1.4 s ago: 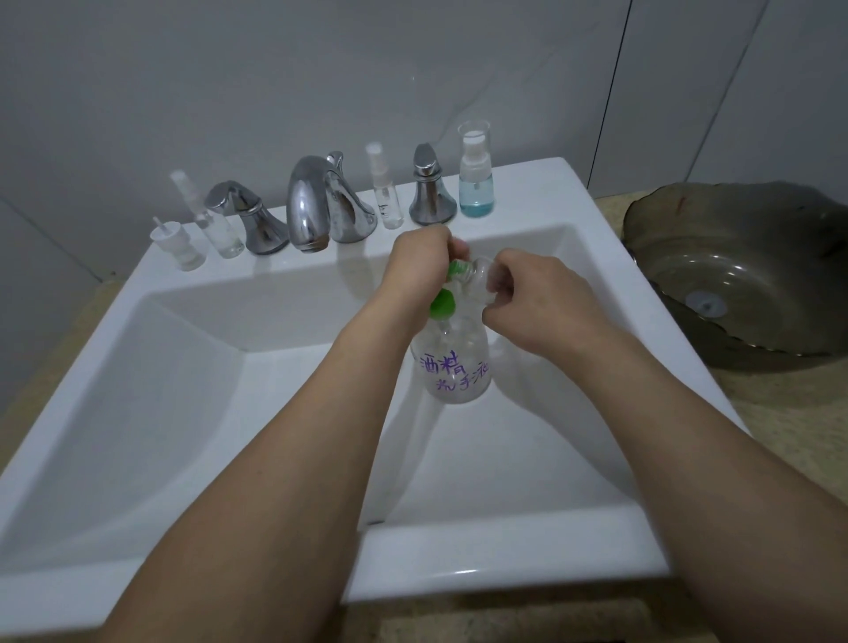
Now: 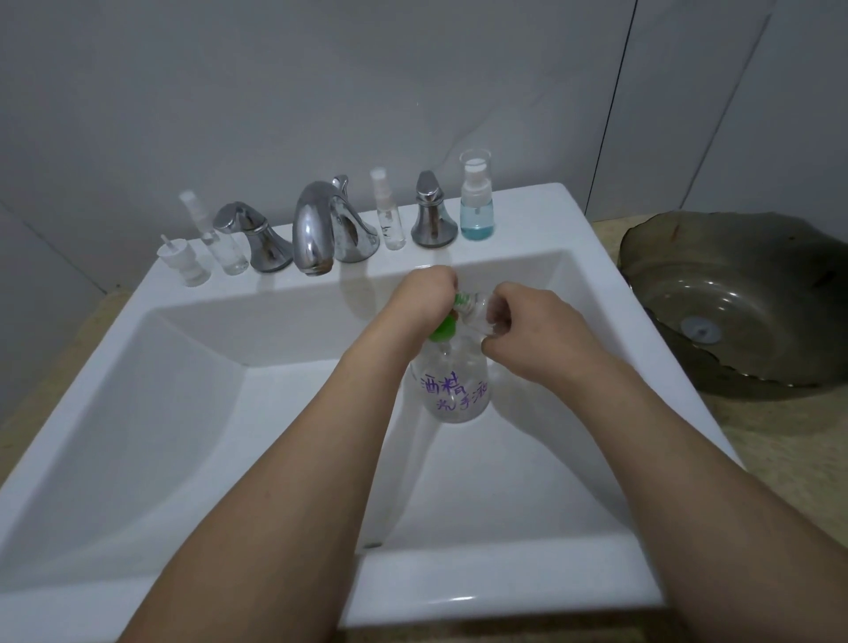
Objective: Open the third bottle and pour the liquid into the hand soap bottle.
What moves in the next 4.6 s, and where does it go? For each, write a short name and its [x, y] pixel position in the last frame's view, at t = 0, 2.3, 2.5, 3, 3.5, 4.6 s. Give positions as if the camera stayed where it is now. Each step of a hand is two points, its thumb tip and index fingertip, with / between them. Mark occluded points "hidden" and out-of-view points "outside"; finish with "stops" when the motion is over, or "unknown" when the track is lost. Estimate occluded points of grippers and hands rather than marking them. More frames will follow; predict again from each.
left hand: [447, 286]/[459, 300] [446, 272]/[454, 284] [449, 296]/[447, 293] [442, 300]/[448, 300] [446, 292]/[463, 303] [468, 293]/[465, 315]

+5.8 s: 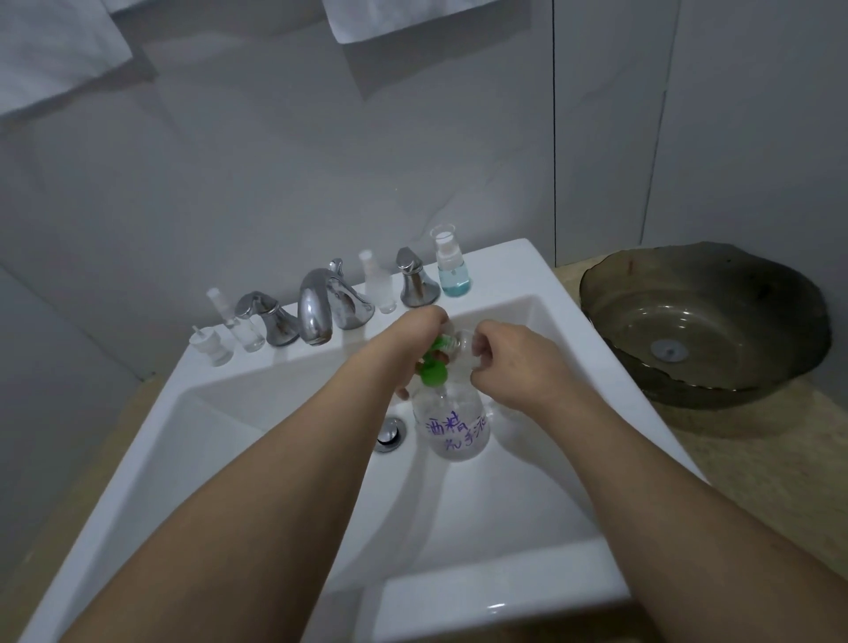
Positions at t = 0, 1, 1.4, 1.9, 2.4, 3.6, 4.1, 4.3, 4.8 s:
left hand: [448, 326]/[452, 340] [445, 329]/[449, 348] [450, 342]/[451, 361] [451, 307]/[452, 334] [446, 349]/[450, 356] [451, 337]/[453, 353] [444, 338]/[445, 355] [451, 336]/[451, 351] [447, 319]/[442, 334]

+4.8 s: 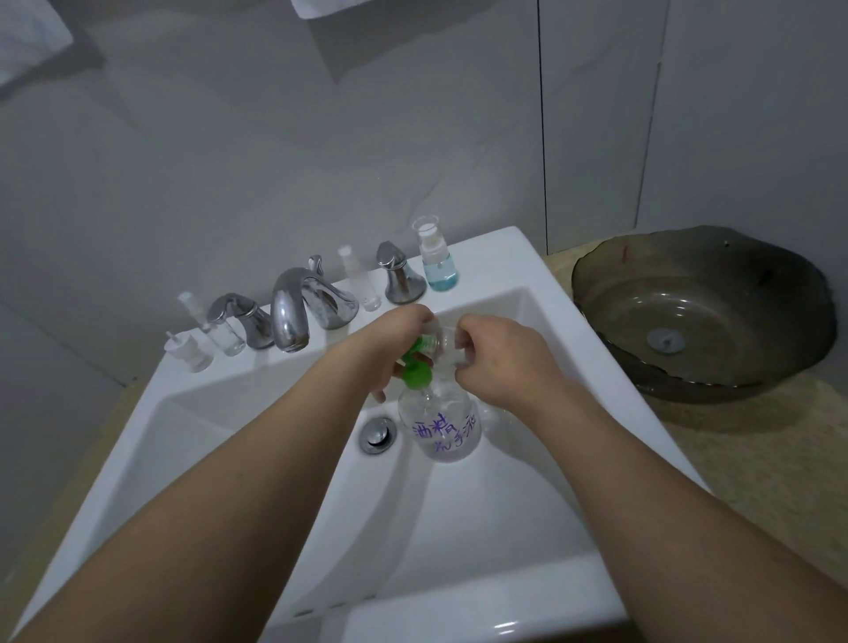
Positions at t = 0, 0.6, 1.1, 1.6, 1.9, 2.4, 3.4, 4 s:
left hand: [433, 316]/[429, 331] [444, 328]/[439, 348] [428, 317]/[426, 335] [441, 326]/[437, 345] [432, 312]/[430, 330] [436, 326]/[437, 348] [439, 324]/[441, 345] [439, 326]/[445, 344]

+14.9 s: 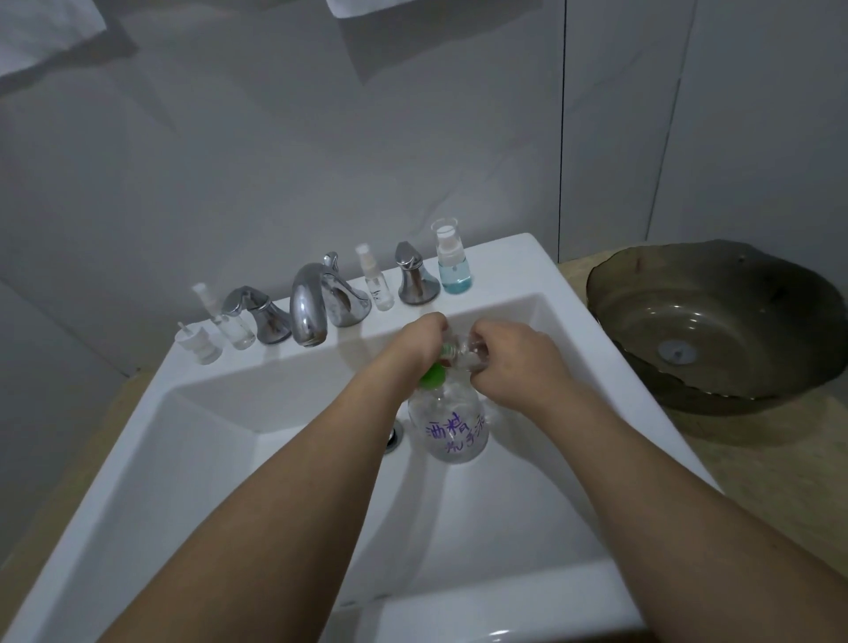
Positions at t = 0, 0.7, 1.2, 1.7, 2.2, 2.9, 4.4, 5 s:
left hand: [447, 327]/[457, 344] [454, 316]/[462, 334] [454, 319]/[463, 343] [461, 300]/[467, 328] [443, 338]/[450, 343] [453, 295]/[466, 336] [437, 299]/[454, 326] [439, 307]/[452, 329]
right hand: [480, 370]/[474, 349] [475, 365]/[476, 348] [475, 363]/[476, 350] [472, 355]/[469, 337] [477, 363]/[477, 349] [473, 359]/[470, 344] stops

